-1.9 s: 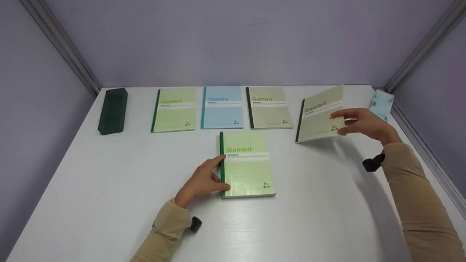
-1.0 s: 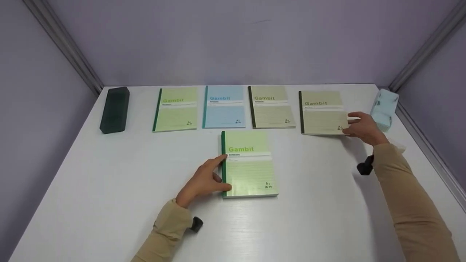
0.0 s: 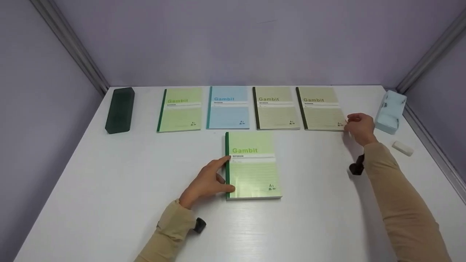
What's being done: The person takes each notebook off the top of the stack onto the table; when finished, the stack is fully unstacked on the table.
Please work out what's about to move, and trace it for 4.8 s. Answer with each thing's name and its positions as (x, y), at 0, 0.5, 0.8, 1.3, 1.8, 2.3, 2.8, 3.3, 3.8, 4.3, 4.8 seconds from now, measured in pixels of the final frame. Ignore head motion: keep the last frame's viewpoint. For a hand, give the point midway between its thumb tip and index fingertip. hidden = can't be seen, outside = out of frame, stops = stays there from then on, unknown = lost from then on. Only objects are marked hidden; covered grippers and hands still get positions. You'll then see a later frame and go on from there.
right hand: (345, 121) (336, 115) (301, 137) (272, 161) stops

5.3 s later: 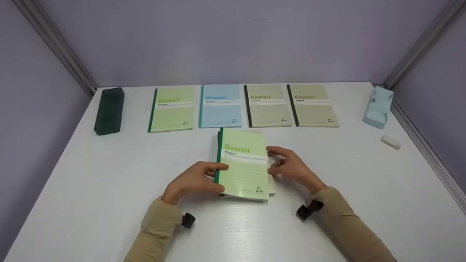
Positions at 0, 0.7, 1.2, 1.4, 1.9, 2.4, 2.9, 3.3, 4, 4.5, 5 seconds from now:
green Gambit notebook: (242, 162) (241, 153) (229, 131) (222, 129) (186, 139) (162, 161) (151, 172) (135, 176) (129, 175) stops
left hand: (228, 178) (225, 168) (212, 153) (205, 152) (171, 162) (144, 182) (134, 190) (119, 194) (109, 195) (156, 165) (227, 170)

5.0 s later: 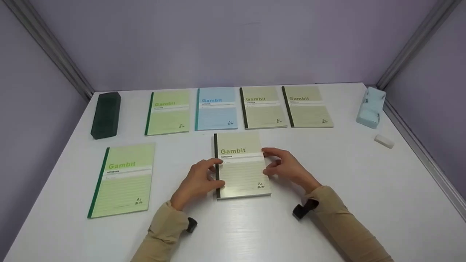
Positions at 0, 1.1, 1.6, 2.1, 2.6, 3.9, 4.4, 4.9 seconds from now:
beige Gambit notebook: (242, 164) (241, 163) (238, 163) (238, 157) (226, 144) (184, 169) stops
left hand: (224, 172) (224, 177) (224, 177) (223, 171) (213, 162) (171, 185) (170, 186) (221, 179)

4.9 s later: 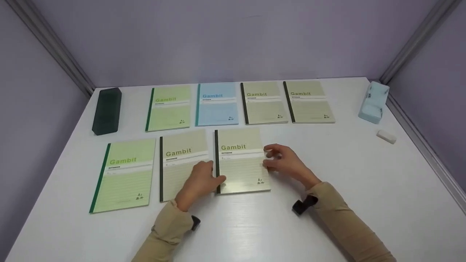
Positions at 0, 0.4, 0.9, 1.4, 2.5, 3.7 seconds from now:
beige Gambit notebook: (242, 160) (242, 160) (248, 161) (246, 156) (250, 156) (281, 147)
left hand: (221, 175) (226, 174) (231, 169) (231, 170) (223, 179) (221, 182)
right hand: (263, 156) (264, 157) (267, 155) (266, 160) (271, 165) (298, 158)

